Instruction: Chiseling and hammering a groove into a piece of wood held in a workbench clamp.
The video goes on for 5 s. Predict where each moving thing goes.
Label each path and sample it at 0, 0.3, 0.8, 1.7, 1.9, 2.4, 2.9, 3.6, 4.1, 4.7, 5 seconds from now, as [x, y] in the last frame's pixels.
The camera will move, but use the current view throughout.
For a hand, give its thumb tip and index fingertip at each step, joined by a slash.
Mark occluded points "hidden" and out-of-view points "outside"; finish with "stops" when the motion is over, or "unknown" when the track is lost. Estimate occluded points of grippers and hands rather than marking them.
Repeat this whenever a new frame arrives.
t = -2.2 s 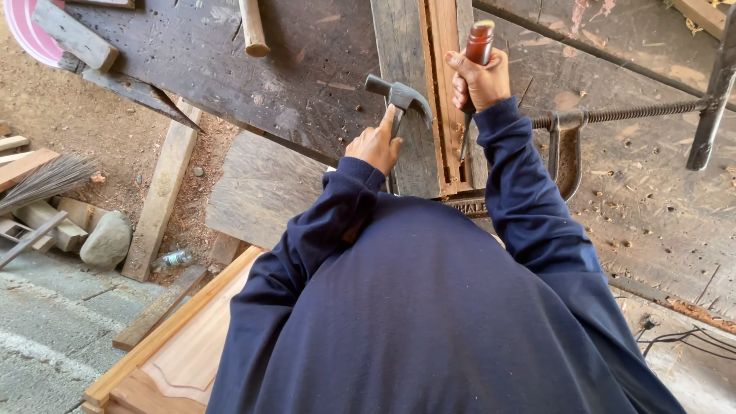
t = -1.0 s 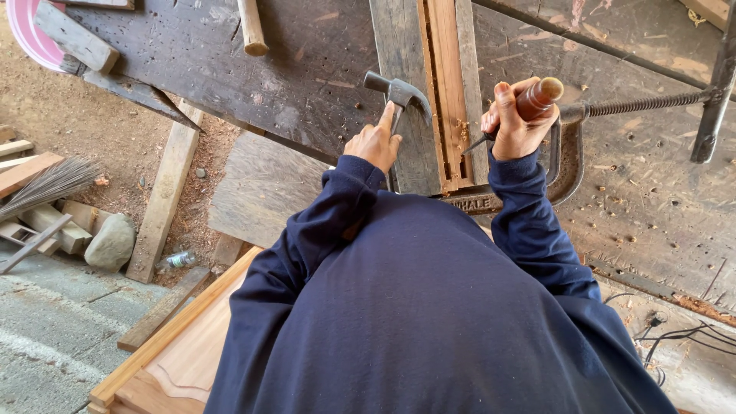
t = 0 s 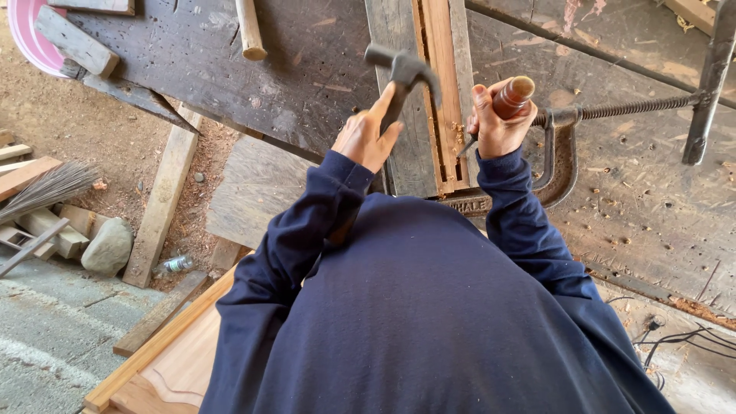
claw hammer: [382, 124] [488, 91] [512, 134] [386, 128] [380, 133] [383, 132] [385, 130] [385, 130] [385, 129] [511, 133] [485, 149]
chisel with red-brown handle: [495, 118] [505, 114] [500, 110] [492, 101] [487, 84] [490, 97] [528, 115] [515, 117] [506, 118] [501, 114] [499, 112]
left hand: [399, 126]/[387, 81] [481, 120]/[501, 21] [509, 157]/[535, 82] [409, 118]/[397, 76] [396, 132]/[382, 101] [393, 137]/[377, 103] [396, 136]/[381, 100] [395, 135]/[380, 100] [393, 136]/[378, 101] [506, 157]/[522, 71] [489, 170]/[512, 103]
right hand: [480, 88]/[489, 99] [479, 94]/[487, 95] [515, 107]/[504, 99] [477, 69]/[484, 79] [477, 46]/[482, 57] [476, 62]/[484, 72] [523, 80]/[530, 94] unknown

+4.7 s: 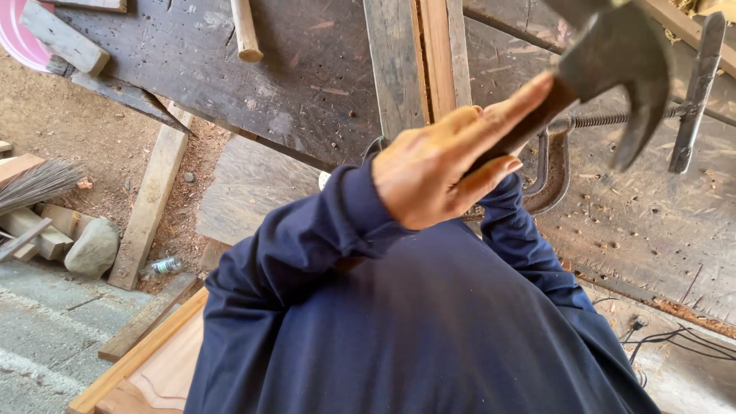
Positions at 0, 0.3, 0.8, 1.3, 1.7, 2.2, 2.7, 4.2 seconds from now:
claw hammer: [512, 138] [484, 153] [480, 155] [392, 123] [378, 134] stops
chisel with red-brown handle: [498, 117] [495, 116] [494, 116] [486, 116] [468, 82] [479, 108] [514, 105] [496, 113]
left hand: [506, 162]/[523, 78] [488, 173]/[510, 108] [489, 177]/[514, 115] [411, 116]/[396, 65] [390, 139]/[377, 105] stops
right hand: [514, 98]/[504, 102] [483, 106]/[497, 107] [472, 102]/[484, 111] [468, 87]/[478, 93] [454, 46]/[461, 53] [463, 71]/[467, 79] [503, 70]/[515, 84] [482, 83]/[491, 90]

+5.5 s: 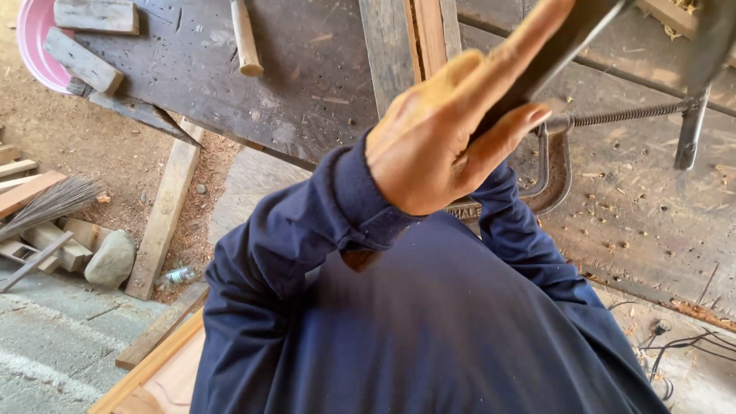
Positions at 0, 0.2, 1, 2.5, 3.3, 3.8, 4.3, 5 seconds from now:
claw hammer: [529, 80] [494, 125] [369, 147] [378, 148] stops
chisel with red-brown handle: hidden hidden [468, 103] [503, 120] [502, 124] [500, 123] [497, 124] [490, 125]
left hand: [508, 130]/[524, 20] [498, 140]/[502, 59] [386, 137]/[371, 100] [392, 155]/[378, 119] stops
right hand: [487, 111]/[478, 101] [499, 117]/[478, 105] [450, 67]/[457, 72] [497, 85]/[503, 97] [490, 89]/[497, 101] [490, 90]/[498, 100] [484, 93]/[492, 103] [472, 101]/[485, 106]

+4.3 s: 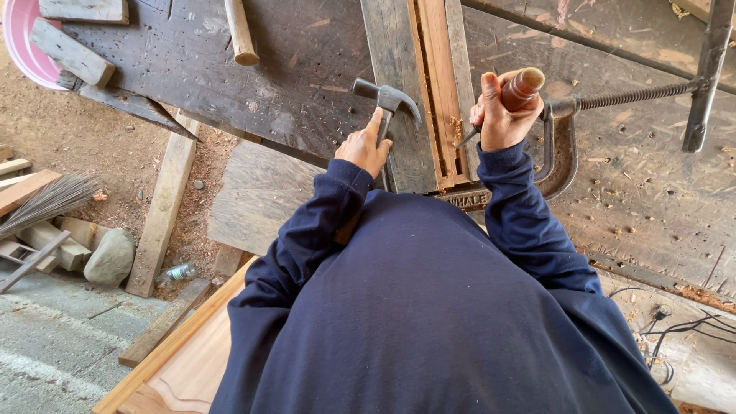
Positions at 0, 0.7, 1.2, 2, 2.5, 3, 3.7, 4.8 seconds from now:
claw hammer: [376, 137] [376, 135] [456, 85] [544, 123] [435, 121] [380, 143] stops
chisel with red-brown handle: [500, 109] [493, 111] [496, 114] [487, 111] [481, 109] [465, 77] [516, 108] [510, 136]
left hand: [389, 142]/[374, 106] [389, 138]/[376, 103] [470, 105]/[462, 7] [528, 155]/[565, 56] [455, 130]/[451, 65] [397, 131]/[382, 102] [395, 138]/[383, 106] [396, 139]/[382, 107]
right hand: [488, 76]/[496, 87] [475, 85]/[489, 90] [476, 93]/[487, 98] [515, 104]/[494, 99] [489, 92]/[481, 91] [443, 54]/[452, 57] [495, 86]/[508, 90] [499, 113]/[510, 117]

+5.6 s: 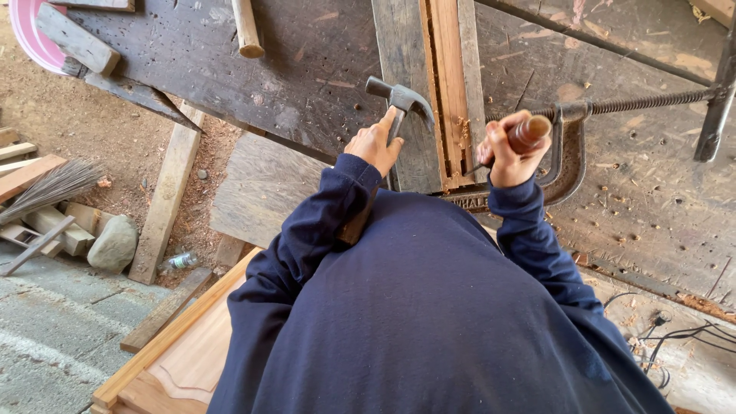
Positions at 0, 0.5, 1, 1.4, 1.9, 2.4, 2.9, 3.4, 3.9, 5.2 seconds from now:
chisel with red-brown handle: [506, 147] [514, 130] [509, 122] [502, 110] [502, 103] [505, 104] [503, 106] [494, 109] [462, 110] [483, 104]
right hand: [495, 124]/[505, 129] [504, 104]/[514, 111] [495, 96]/[506, 105] [485, 82]/[494, 91] [488, 67]/[496, 79] [497, 68]/[502, 80] [491, 71]/[498, 82] [472, 86]/[484, 92] [433, 100]/[447, 103] [455, 87]/[468, 89]

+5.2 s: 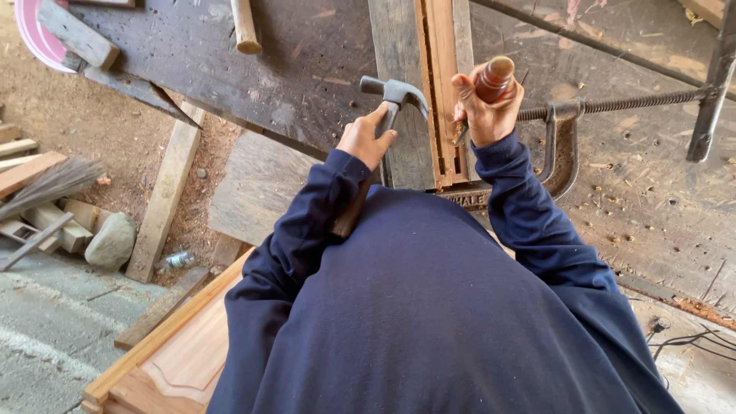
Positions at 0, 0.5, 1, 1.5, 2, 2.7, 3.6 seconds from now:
claw hammer: [378, 136] [476, 107] [519, 131] [492, 177] [476, 162] [463, 148] [384, 141]
chisel with red-brown handle: [482, 99] [500, 110] [496, 119] [493, 127] [490, 119] hidden [473, 67]
left hand: [391, 135]/[381, 102] [482, 118]/[487, 29] [509, 165]/[535, 76] [494, 195]/[528, 130] [477, 180]/[504, 109] [473, 165]/[495, 96] [398, 143]/[384, 107]
right hand: [455, 81]/[467, 84] [491, 85]/[489, 85] [483, 111]/[500, 97] [469, 109]/[484, 113] [463, 107]/[478, 113] [523, 103]/[498, 93] [454, 36]/[461, 41]

